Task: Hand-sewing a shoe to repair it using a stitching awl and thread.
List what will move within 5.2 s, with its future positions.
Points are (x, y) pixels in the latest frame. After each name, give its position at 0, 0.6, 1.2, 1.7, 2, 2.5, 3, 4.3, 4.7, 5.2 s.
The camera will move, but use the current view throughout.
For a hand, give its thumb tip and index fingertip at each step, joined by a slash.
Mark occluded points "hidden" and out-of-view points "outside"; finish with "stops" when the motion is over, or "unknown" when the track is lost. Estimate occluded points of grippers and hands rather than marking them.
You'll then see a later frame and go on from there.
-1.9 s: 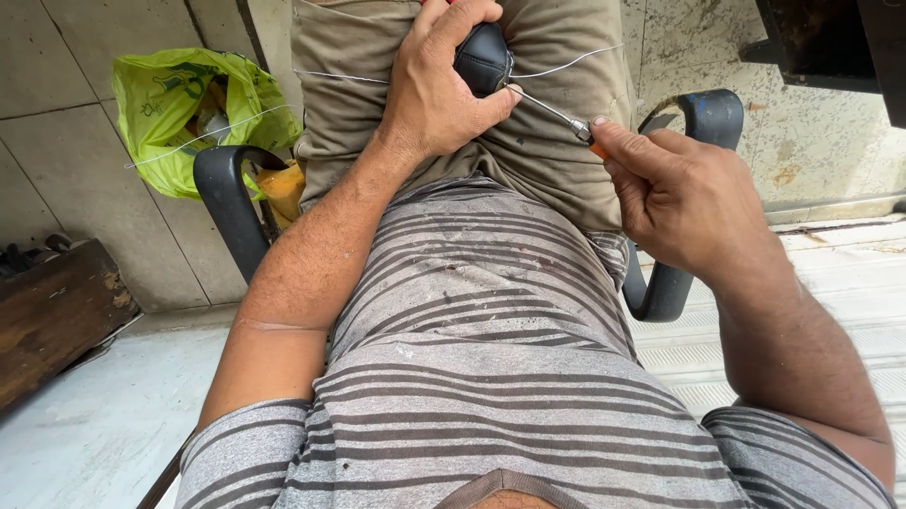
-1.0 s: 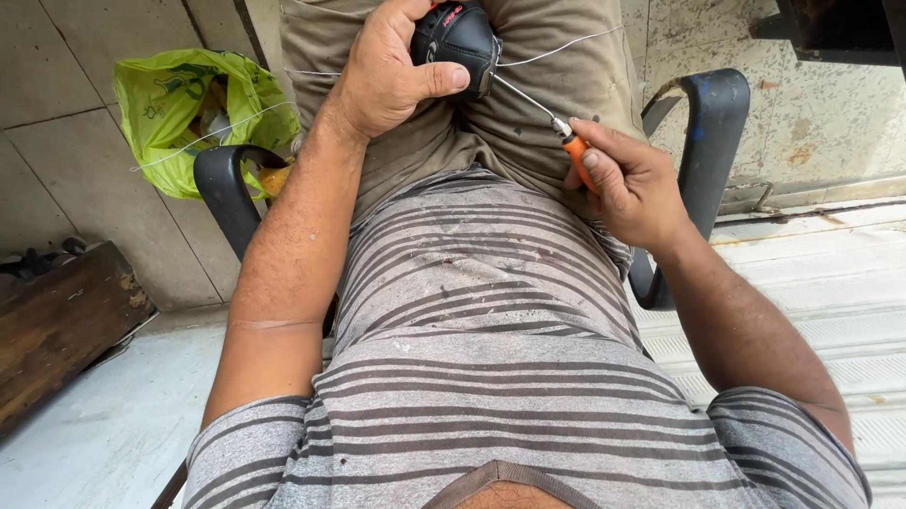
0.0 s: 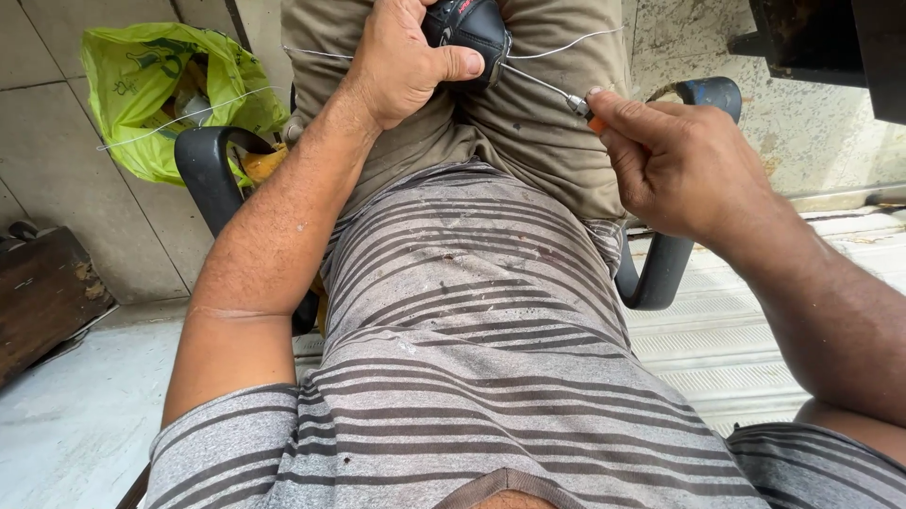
black shoe with red lining: (469, 34) (463, 31) (466, 31) (460, 30) (459, 24) (459, 16) (470, 19) (456, 24) (456, 24) (483, 3)
orange-handled stitching awl: (587, 113) (572, 115) (575, 105) (561, 104) (564, 100) (562, 95) (537, 75) outside hidden hidden
white thread: (546, 52) (546, 52) (546, 52) (546, 52) (546, 52) (546, 52) (546, 52) outside (393, 38) outside
left hand: (486, 69)/(474, 15) (482, 65)/outside (483, 64)/outside (481, 61)/outside (474, 59)/outside (476, 54)/outside (507, 45)/outside outside outside (507, 35)/(451, 42)
right hand: (612, 127)/(589, 97) (588, 135)/(578, 95) (593, 127)/(584, 84) (580, 121)/(564, 82) (581, 120)/(571, 82) (575, 116)/(567, 75) (550, 94)/(545, 61) outside outside unknown

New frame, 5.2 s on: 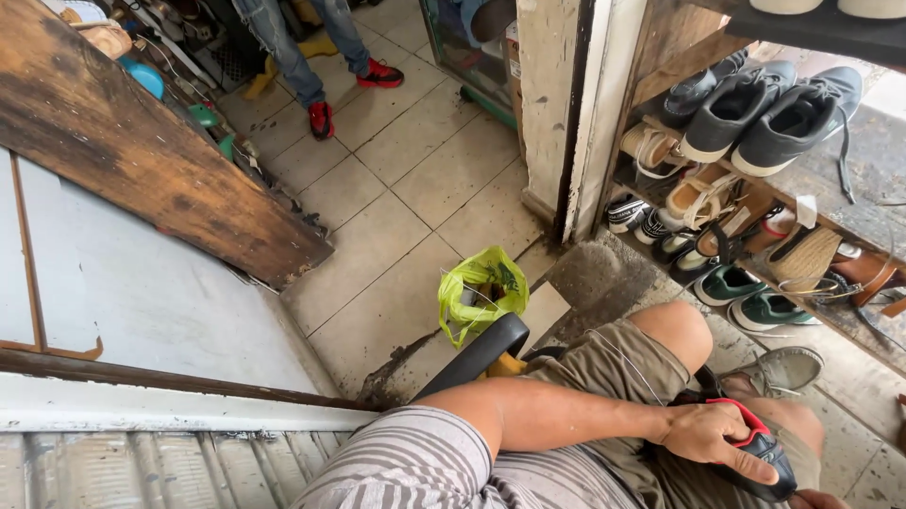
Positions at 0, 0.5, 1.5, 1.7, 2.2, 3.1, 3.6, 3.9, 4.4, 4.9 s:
black shoe with red lining: (750, 450) (752, 440) (736, 451) (726, 447) (758, 445) (745, 449) (730, 440) stops
orange-handled stitching awl: hidden hidden (722, 508) outside outside stops
white thread: (640, 373) (640, 373) (640, 373) (640, 373) (792, 497) (776, 502) (761, 492) outside (766, 487) (659, 418)
left hand: (768, 472)/(713, 445) (745, 478)/(723, 444) (715, 486)/(721, 424) (687, 466)/(698, 421) (722, 402)/(732, 385) (747, 488)/(763, 434) (706, 468)/(705, 407) unknown

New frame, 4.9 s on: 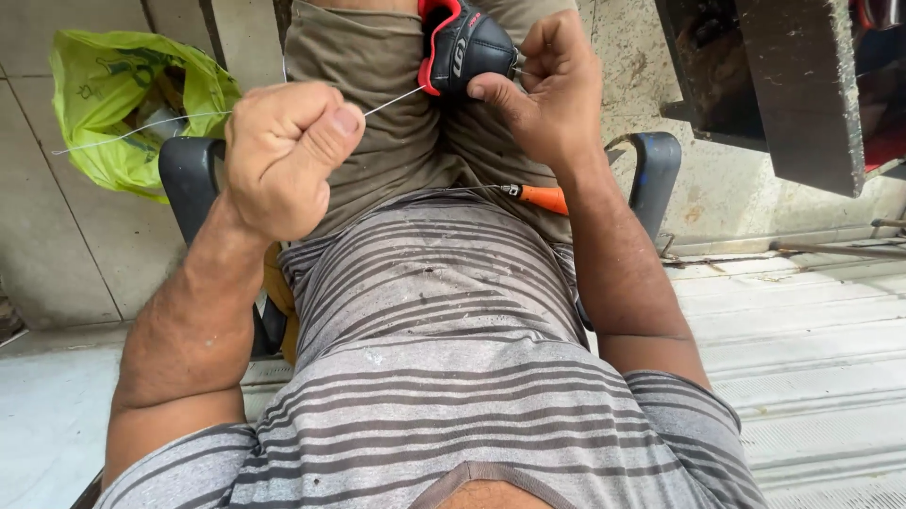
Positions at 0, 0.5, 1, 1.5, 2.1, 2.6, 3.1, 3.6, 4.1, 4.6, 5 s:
black shoe with red lining: (469, 51) (473, 58) (511, 47) (516, 50) (514, 55) (513, 56) (483, 40) (480, 42) (478, 41) (476, 37) (473, 34)
orange-handled stitching awl: (532, 195) (536, 194) (592, 201) (602, 157) (598, 152) (604, 123) (604, 110) (593, 115) (580, 110) (587, 119) (581, 120)
white thread: (394, 100) (547, 54) stops
left hand: (354, 101)/(304, 155) (454, 122)/(415, 12) (543, 77)/(530, 12) (544, 63)/(530, 21) (539, 71)/(531, 28) (538, 72)/(526, 33) (484, 107)/outside (499, 64)/(490, 25) (495, 60)/(490, 34) (489, 57)/outside (483, 51)/outside
right hand: (470, 78)/(539, 59) (525, 201)/(553, 175) (586, 223)/(581, 188) (588, 179)/(597, 142) (595, 178)/(589, 141) (608, 153)/(594, 131) (612, 152)/(607, 110) (612, 152)/(590, 117) (598, 145)/(577, 114) (591, 141)/(575, 111) (583, 134)/(571, 103)

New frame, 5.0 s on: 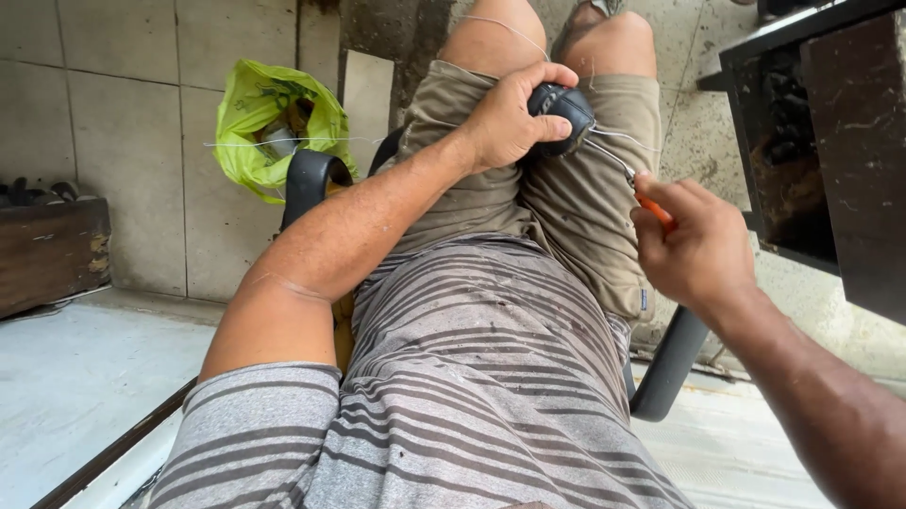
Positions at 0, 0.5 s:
orange-handled stitching awl: (644, 195) (630, 175)

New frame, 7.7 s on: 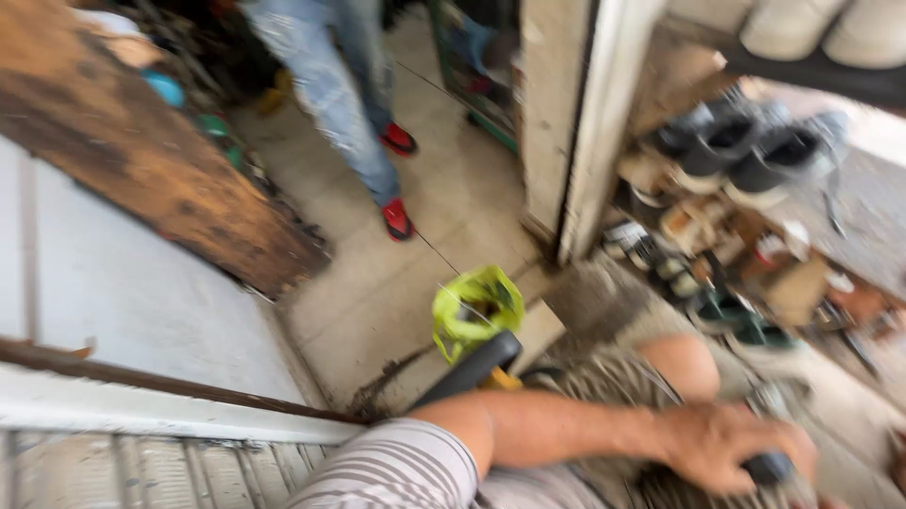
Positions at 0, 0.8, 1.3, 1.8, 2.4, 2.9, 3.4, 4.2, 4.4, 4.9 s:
black shoe with red lining: (762, 458) (717, 471) (724, 464) (726, 470) (729, 464) (718, 465) (698, 447) (703, 451) (703, 449) (715, 471)
white thread: hidden (800, 499) (809, 502) (808, 505) (792, 478) (772, 492) outside (691, 426) (683, 429) (788, 503)
left hand: (765, 472)/(808, 465) (730, 486)/(763, 446) (733, 480)/(773, 454) (753, 499)/(778, 436) (748, 484)/(759, 438) (749, 497)/(763, 452) (527, 267)/(526, 258) (670, 410)/(632, 418) (658, 429)/(608, 423) outside/(763, 432)
right hand: (777, 445)/(805, 412) outside outside outside outside (749, 506)/(798, 502) outside (732, 457)/(794, 502) (730, 455)/(786, 493) outside

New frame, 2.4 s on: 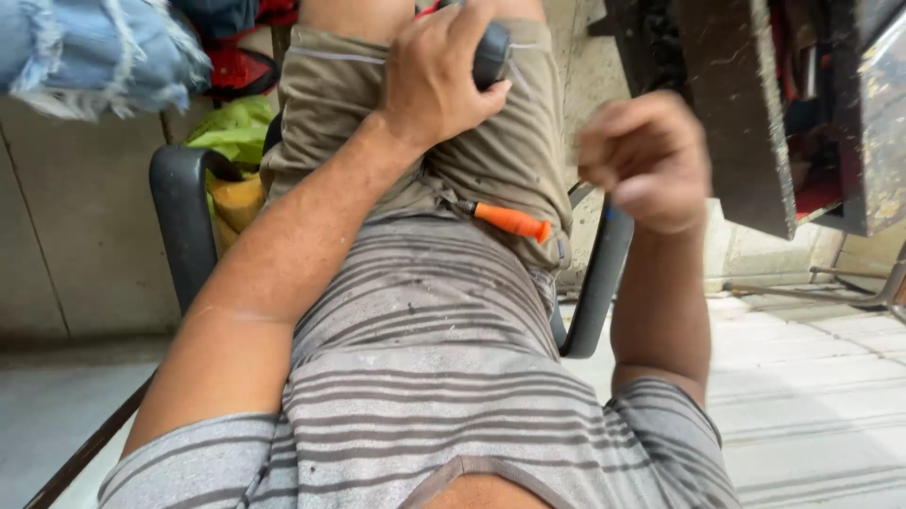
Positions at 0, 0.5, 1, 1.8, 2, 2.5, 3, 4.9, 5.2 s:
black shoe with red lining: (486, 51) (479, 61) (455, 58) (461, 58) (460, 56) (480, 66) (467, 55) (475, 55) (477, 61)
orange-handled stitching awl: (495, 215) (495, 215) (495, 215) (495, 215) (495, 215) (497, 220) (571, 174) (565, 150) (578, 135)
white thread: (524, 71) (522, 69) (550, 66) (408, 93) (400, 111) (537, 74) stops
left hand: (500, 83)/(482, 24) (507, 96)/(493, 38) outside (372, 99)/(348, 149) (372, 147)/(324, 191) (520, 122)/(482, 9) (507, 73)/(478, 44) stops
right hand: (608, 194)/(602, 170) (512, 99)/(544, 56) (874, 159)/(853, 137) (472, 73)/(540, 70) (469, 74)/(530, 66) (497, 233)/(513, 213) (562, 203)/(574, 167) (566, 164)/(568, 138) (584, 148)/(579, 122)

